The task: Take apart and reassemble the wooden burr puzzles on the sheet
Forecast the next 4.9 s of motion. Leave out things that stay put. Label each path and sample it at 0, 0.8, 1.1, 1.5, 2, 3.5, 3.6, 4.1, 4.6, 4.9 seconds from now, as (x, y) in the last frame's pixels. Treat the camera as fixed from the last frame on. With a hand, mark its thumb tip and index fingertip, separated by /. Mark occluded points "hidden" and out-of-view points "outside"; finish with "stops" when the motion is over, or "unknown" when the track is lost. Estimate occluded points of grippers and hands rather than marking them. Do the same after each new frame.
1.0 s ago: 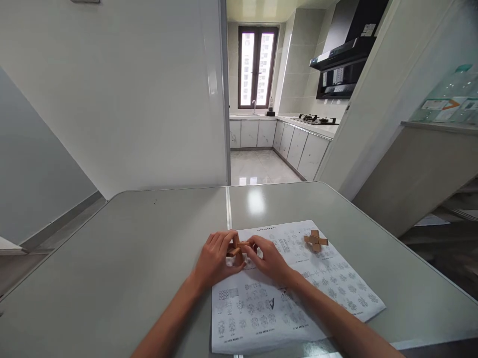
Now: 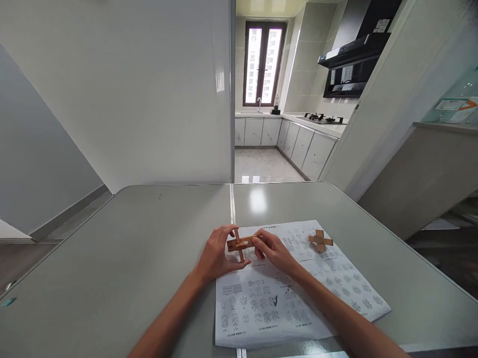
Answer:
dark wooden slotted puzzle piece: (240, 248) (241, 252) (242, 252) (242, 251) (243, 248) (246, 240) (245, 238) (221, 222) (235, 239) (236, 242)
dark wooden notched puzzle piece: (234, 245) (234, 247) (234, 247) (236, 244) (237, 242) (233, 243) (231, 246) (245, 224) stops
dark wooden puzzle slat: (246, 242) (246, 243) (246, 243) (246, 242) (248, 241) (249, 240) (252, 244) (252, 228) stops
left hand: (249, 261)/(242, 230) (253, 267)/(245, 232) (253, 269)/(244, 230) (252, 264)/(246, 232) (252, 261)/(247, 232) (248, 256)/(243, 226) (247, 254)/(242, 224) (228, 229)/(216, 216) (241, 253)/(233, 229) (239, 256)/(232, 232)
right hand: (253, 239)/(256, 248) (255, 239)/(251, 237) (250, 245)/(248, 246) (251, 244)/(251, 247) (253, 241)/(249, 244) (251, 249)/(254, 255) (249, 251)/(253, 257) (256, 234)/(257, 241) stops

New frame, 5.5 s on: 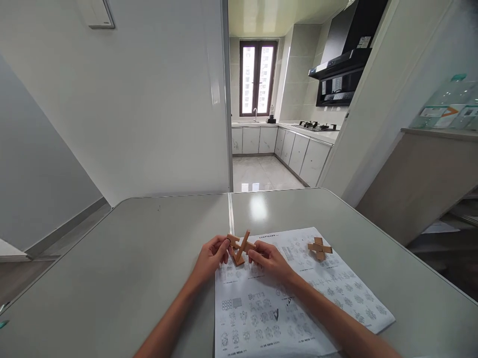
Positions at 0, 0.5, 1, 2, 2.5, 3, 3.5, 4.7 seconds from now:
dark wooden puzzle slat: (243, 246) (245, 251) (251, 253) (255, 255) (255, 253) (252, 254) stops
left hand: (230, 240)/(234, 246) (234, 244)/(236, 255) (235, 245)/(238, 255) (237, 246)/(240, 253) (237, 245)/(239, 253) (233, 243)/(237, 252) (231, 240)/(237, 249) (234, 243)/(233, 258)
right hand: (249, 251)/(253, 260) (255, 256)/(242, 243) (252, 256)/(248, 251) (255, 251)/(260, 252) (257, 250)/(257, 251) (256, 251)/(245, 247) (253, 253)/(241, 244) (253, 256)/(239, 248)

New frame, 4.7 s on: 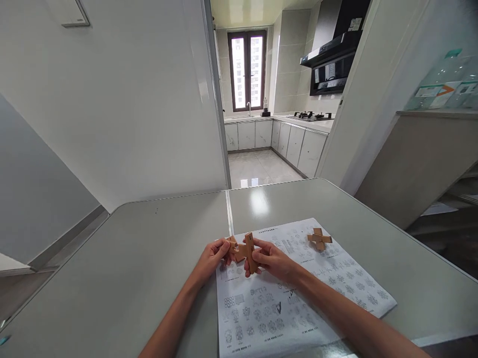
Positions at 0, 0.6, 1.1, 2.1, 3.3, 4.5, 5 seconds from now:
dark wooden notched puzzle piece: (236, 249) (238, 249) (219, 240) (227, 258) (228, 259) (224, 258) (224, 258)
dark wooden puzzle slat: (251, 254) (250, 252) (251, 241) (247, 248) (242, 249) (239, 246) (239, 246)
left hand: (232, 241)/(232, 257) (231, 241)/(232, 255) (210, 229)/(212, 242) (223, 240)/(220, 247) (224, 242)/(222, 246) (205, 240)/(203, 230) (207, 242)/(207, 232)
right hand: (251, 253)/(237, 246) (252, 252)/(238, 246) (254, 238)/(250, 243) (249, 247)/(248, 240) (247, 265)/(238, 244) (253, 252)/(242, 245) (304, 234)/(298, 232)

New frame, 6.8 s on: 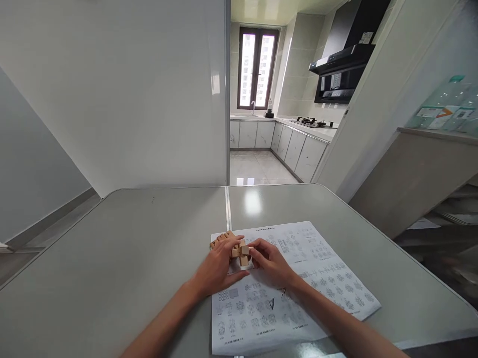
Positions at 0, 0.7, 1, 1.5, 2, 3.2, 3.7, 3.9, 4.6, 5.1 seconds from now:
light wooden notched puzzle block: (243, 253) (242, 250) (241, 251) (237, 243) (243, 246) (252, 250) (251, 247) (248, 249) (245, 245) (218, 223)
light wooden notched puzzle block: (236, 252) (234, 249) (235, 251) (229, 244) (237, 248) (245, 254) (242, 254) (239, 254) (237, 252) (241, 246)
left hand: (245, 273)/(243, 243) (242, 264)/(237, 240) (243, 264)/(235, 241) (232, 244)/(232, 234) (240, 253)/(239, 240) (246, 259)/(245, 239) (253, 269)/(247, 237) (256, 274)/(246, 238) (250, 261)/(244, 239) (219, 233)/(213, 221)
right hand: (250, 248)/(248, 252) (250, 247)/(246, 249) (250, 248)/(248, 251) (244, 263)/(244, 259) (246, 256)/(245, 263) (252, 263)/(255, 276) (248, 257)/(253, 270) (247, 259)/(250, 266) (247, 261)/(244, 266) (247, 253)/(252, 262)

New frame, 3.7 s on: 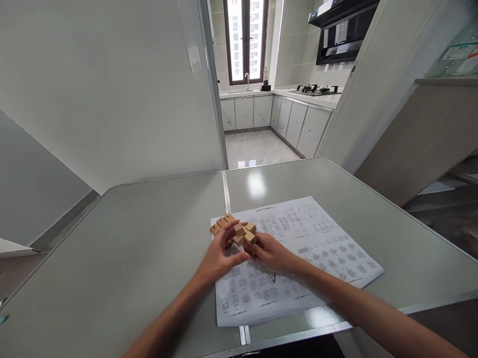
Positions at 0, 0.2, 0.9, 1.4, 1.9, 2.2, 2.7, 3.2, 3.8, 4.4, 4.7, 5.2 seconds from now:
light wooden notched puzzle block: (245, 234) (242, 235) (238, 230) (211, 209) (211, 229) (213, 230) (217, 233) stops
light wooden notched puzzle block: (238, 240) (237, 239) (235, 238) (239, 231) (240, 231) (239, 230) (239, 231) (239, 230) (239, 231) (237, 230) stops
left hand: (250, 254)/(243, 222) (254, 258)/(242, 223) (247, 246)/(241, 224) (215, 220)/(209, 209) (214, 243)/(206, 230) (215, 244)/(207, 230) (218, 246)/(211, 230) (218, 244)/(211, 226) (226, 247)/(215, 214) (239, 237)/(237, 217) (240, 240)/(242, 224) (239, 240)/(241, 230)
right hand: (245, 243)/(251, 254) (245, 243)/(248, 250) (245, 246)/(243, 250) (245, 238)/(251, 245) (247, 237)/(253, 244) (247, 236)/(254, 243) (247, 237)/(256, 244) (247, 238)/(254, 243) (246, 238)/(252, 244) (245, 239)/(249, 245) stops

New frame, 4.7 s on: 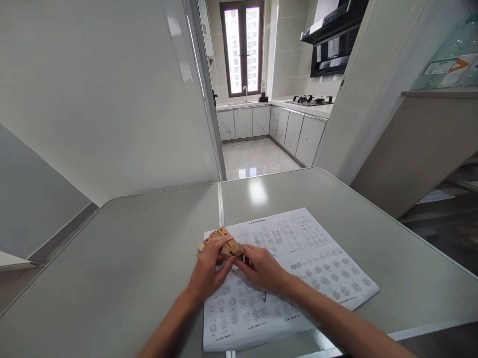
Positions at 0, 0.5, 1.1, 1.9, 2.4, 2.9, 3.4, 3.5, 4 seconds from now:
light wooden notched puzzle block: (228, 250) (227, 250) (227, 251) (215, 253) (208, 250) (198, 237) (192, 256) (194, 258) (196, 260)
light wooden notched puzzle bar: (238, 251) (238, 252) (236, 253) (226, 265) (224, 266) (235, 246) (244, 238) stops
left hand: (232, 257)/(233, 240) (230, 257)/(232, 246) (231, 256)/(234, 250) (226, 249)/(220, 252) (220, 243)/(217, 251) (196, 232)/(198, 238) (194, 243)/(190, 242) (195, 245)/(193, 246) (196, 249)/(195, 254)
right hand: (236, 260)/(243, 266) (236, 261)/(240, 265) (235, 263)/(238, 266) (233, 266)/(231, 261) (235, 263)/(230, 258) (241, 251)/(241, 252) (249, 244)/(251, 247) stops

